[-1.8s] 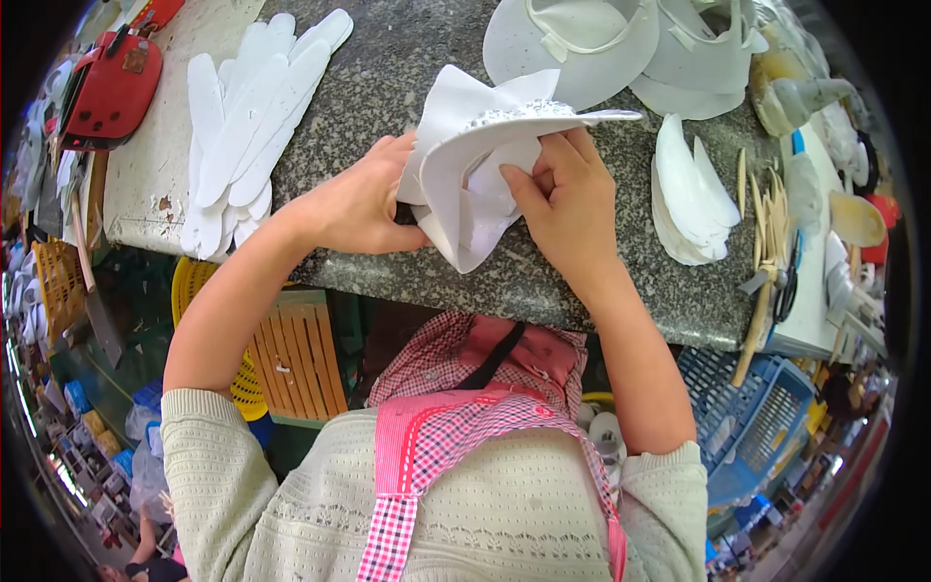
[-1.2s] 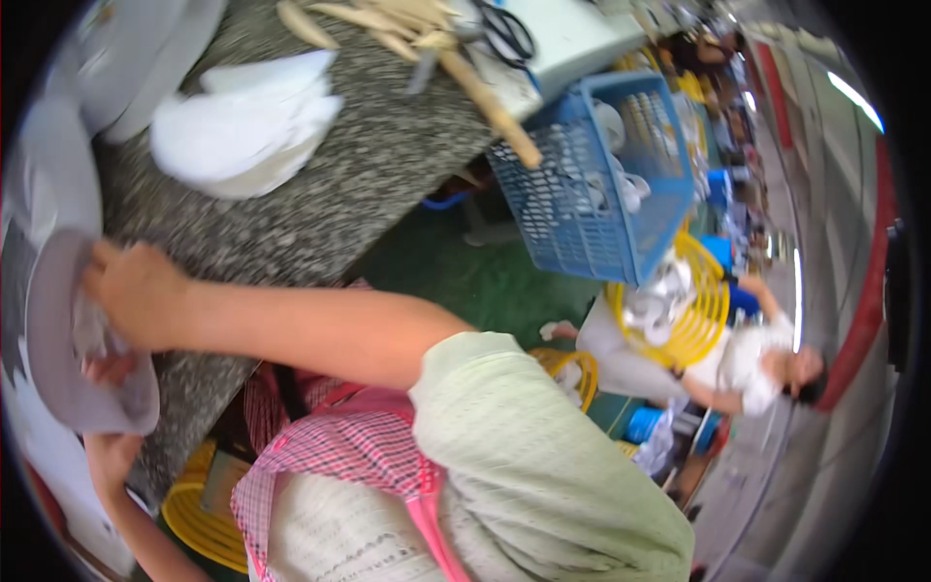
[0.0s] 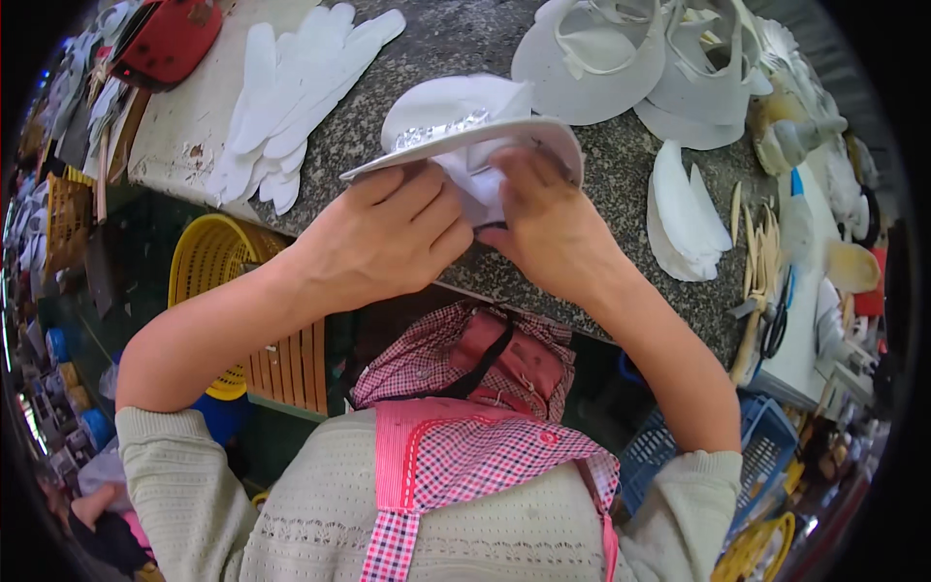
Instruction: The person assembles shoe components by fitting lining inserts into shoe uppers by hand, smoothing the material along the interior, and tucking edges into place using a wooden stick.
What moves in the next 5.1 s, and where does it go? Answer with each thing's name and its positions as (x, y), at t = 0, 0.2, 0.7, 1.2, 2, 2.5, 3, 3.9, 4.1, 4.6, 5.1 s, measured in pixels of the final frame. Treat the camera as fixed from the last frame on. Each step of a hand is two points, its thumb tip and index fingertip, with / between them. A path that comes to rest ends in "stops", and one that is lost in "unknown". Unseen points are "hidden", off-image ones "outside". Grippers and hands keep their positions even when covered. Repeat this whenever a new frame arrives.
white shoe upper with rhinestone bow: (465, 143) (462, 167) (454, 163) (447, 171) (440, 186) (537, 129) (572, 177) (536, 209) (504, 204) (479, 207) (474, 201)
flat wooden stick: (735, 214) (735, 214) (735, 214) (735, 214) (735, 214) (735, 214) (735, 214) (756, 185) (618, 316) (492, 233) (500, 227)
left hand: (426, 241)/(443, 220) (428, 255)/(448, 228) (431, 247)/(446, 212) (442, 253)/(462, 206) (419, 277)/(433, 249) (396, 260)/(413, 215) (577, 246)/(559, 142) (478, 202)/(494, 174) (467, 214)/(497, 169) (451, 232)/(478, 192) (448, 240)/(482, 199)
right hand: (504, 226)/(496, 192) (490, 217)/(503, 202) (495, 179)/(505, 174) (492, 190)/(501, 180) (500, 243)/(476, 217) (560, 237)/(555, 217) (615, 250)/(613, 181) (760, 212)/(760, 200) (645, 293)/(646, 283) (548, 233)/(522, 216) (539, 236)/(517, 209)

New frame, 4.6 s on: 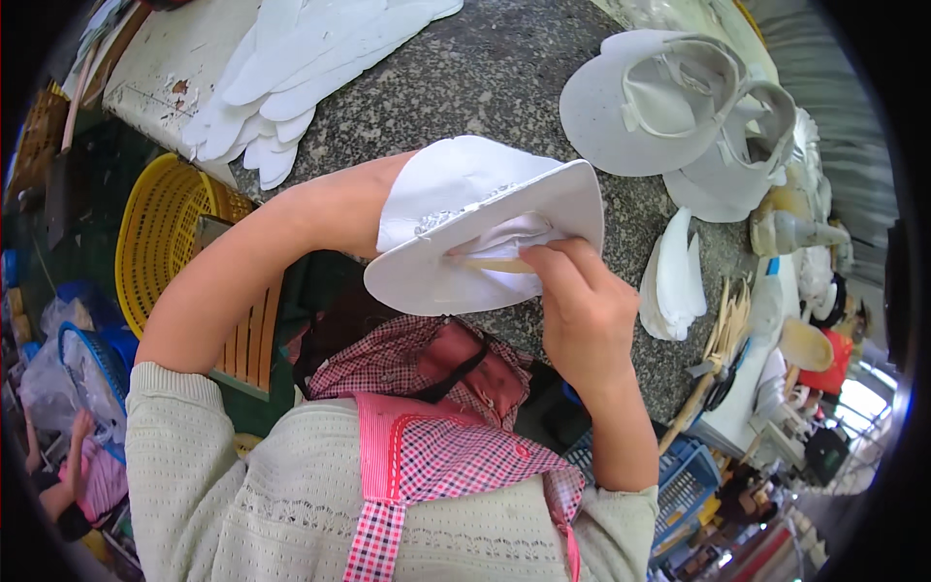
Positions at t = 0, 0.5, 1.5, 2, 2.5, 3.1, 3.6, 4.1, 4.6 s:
white shoe upper with rhinestone bow: (483, 226) (486, 224) (493, 211) (524, 223) (542, 209) (604, 225) (669, 271) (675, 278) (665, 277)
flat wooden stick: (499, 265) (508, 260) (508, 251) (522, 259) (531, 241) hidden hidden hidden hidden
left hand: (447, 246)/(485, 209) (447, 258)/(496, 225) (460, 284)/(495, 255) (487, 304)/(522, 261) (491, 295)/(545, 249) (515, 265)/(541, 249) (619, 370)/(666, 305) (608, 346)/(620, 304) (611, 314)/(622, 276)
right hand: (553, 274)/(534, 253) (543, 275)/(530, 244) (543, 249)/(542, 222) (556, 249)/(559, 227) (553, 231)/(559, 218) (666, 342)/(605, 249) (699, 332)/(687, 261) (687, 336)/(700, 274) (660, 299)/(683, 254)

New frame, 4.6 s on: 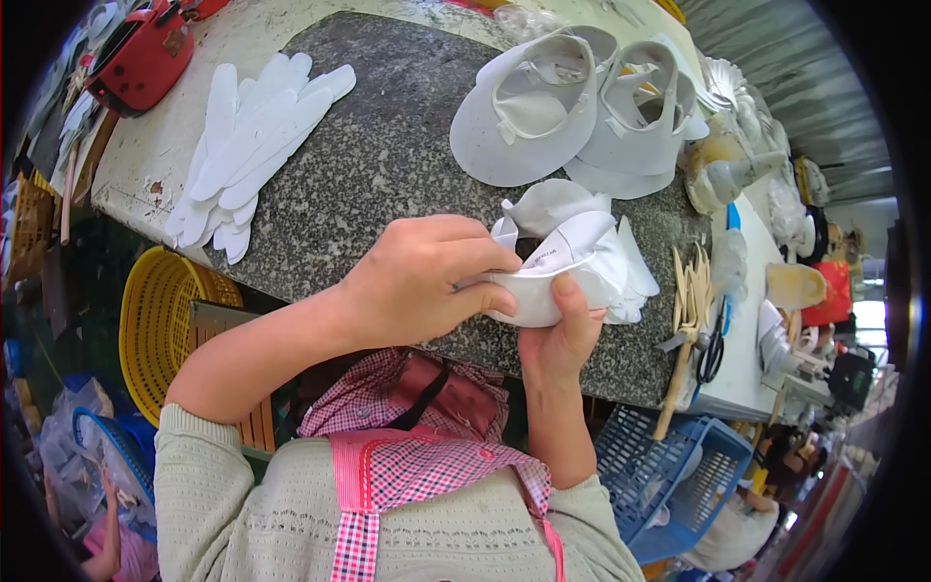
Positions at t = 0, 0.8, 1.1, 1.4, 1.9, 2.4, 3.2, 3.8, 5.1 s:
white shoe upper with rhinestone bow: (556, 259) (529, 254) (536, 285) (513, 284) (535, 259) (511, 261) (510, 267) (515, 272) (520, 264)
left hand: (504, 304)/(502, 268) (469, 301)/(472, 281) (467, 320)/(475, 306) (457, 309)/(465, 301) (485, 325)/(489, 304) (491, 326)/(507, 291) (456, 328)/(466, 306) (469, 332)/(470, 303) (491, 319)/(486, 298)
right hand: (558, 280)/(586, 235) (563, 267)/(564, 227) (530, 291)/(559, 261) (540, 295)/(556, 248) (527, 303)/(565, 265) (554, 300)/(558, 257) (538, 314)/(554, 259) (549, 291)/(521, 251) (523, 296)/(540, 272)

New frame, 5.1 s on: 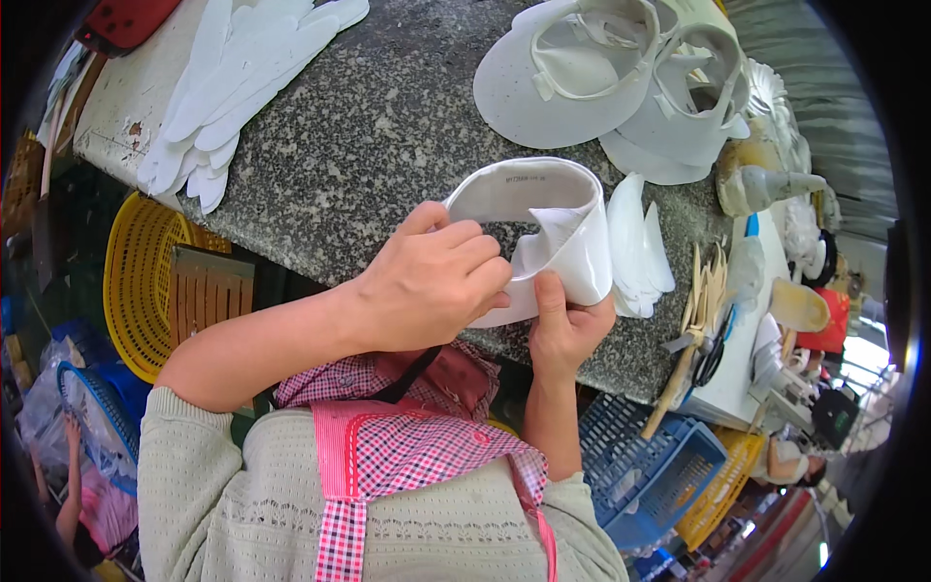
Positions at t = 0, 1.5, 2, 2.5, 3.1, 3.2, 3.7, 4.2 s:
white shoe upper with rhinestone bow: (538, 240) (553, 242) (533, 242) (543, 279) (563, 199) (542, 183) (488, 208) (523, 210)
left hand: (497, 298)/(495, 274) (544, 281)/(549, 241) (518, 293)/(522, 271) (481, 319)/(479, 299) (466, 249)/(473, 225) (450, 232)/(464, 216) (408, 280)/(446, 248) (441, 262)/(472, 240)
right hand: (537, 277)/(559, 251) (589, 306)/(578, 237) (591, 334)/(598, 289) (524, 346)/(542, 315) (554, 281)/(565, 249) (542, 270)/(544, 233) (504, 292)/(503, 241) (506, 295)/(512, 241)

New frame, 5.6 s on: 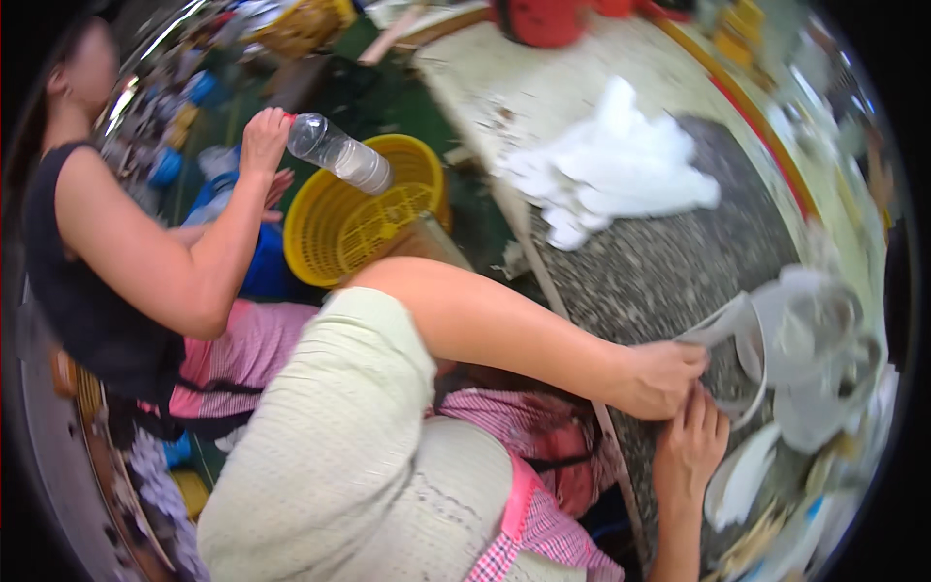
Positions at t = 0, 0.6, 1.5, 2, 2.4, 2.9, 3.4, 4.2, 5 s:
white shoe upper with rhinestone bow: (720, 361) (687, 359) (702, 399) (702, 399) (689, 397) (706, 402) (728, 459) (681, 483) (735, 399)
left hand: (664, 400)/(682, 379) (594, 429)/(636, 416) (638, 432)/(663, 418) (654, 413)/(668, 412) (620, 409)/(655, 409) (637, 395)/(675, 401) (711, 454)/(748, 426) (684, 481)/(676, 456) (668, 414)/(692, 412)
right hand: (678, 421)/(694, 389) (702, 426)/(704, 409) (659, 458)/(682, 441) (665, 436)/(685, 432) (645, 456)/(669, 425) (665, 488)/(689, 463) (756, 480)/(757, 438) (692, 495)/(686, 483) (691, 500)/(704, 482)

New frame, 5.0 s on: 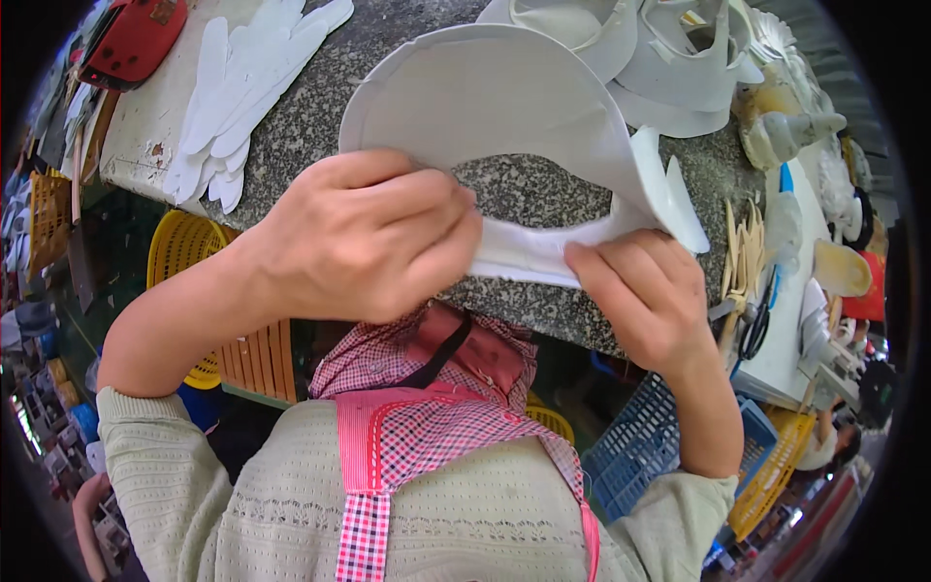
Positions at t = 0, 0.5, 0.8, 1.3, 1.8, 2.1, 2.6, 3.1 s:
white shoe upper with rhinestone bow: (509, 153) (552, 247) (556, 251) (543, 260) (543, 249) (535, 248) (548, 230) (609, 205)
left hand: (428, 249)/(451, 221) (464, 296)/(502, 246) (451, 305)/(498, 258) (469, 307)/(502, 261) (478, 300)/(509, 255) (484, 295)/(506, 252) (488, 304)/(501, 265) (508, 295)/(505, 265)
right hand: (585, 299)/(577, 270) (583, 302)/(571, 254) (577, 291)/(571, 257) (564, 303)/(555, 277) (572, 303)/(563, 273) (564, 295)/(560, 247) (575, 300)/(566, 259) (578, 297)/(582, 248)

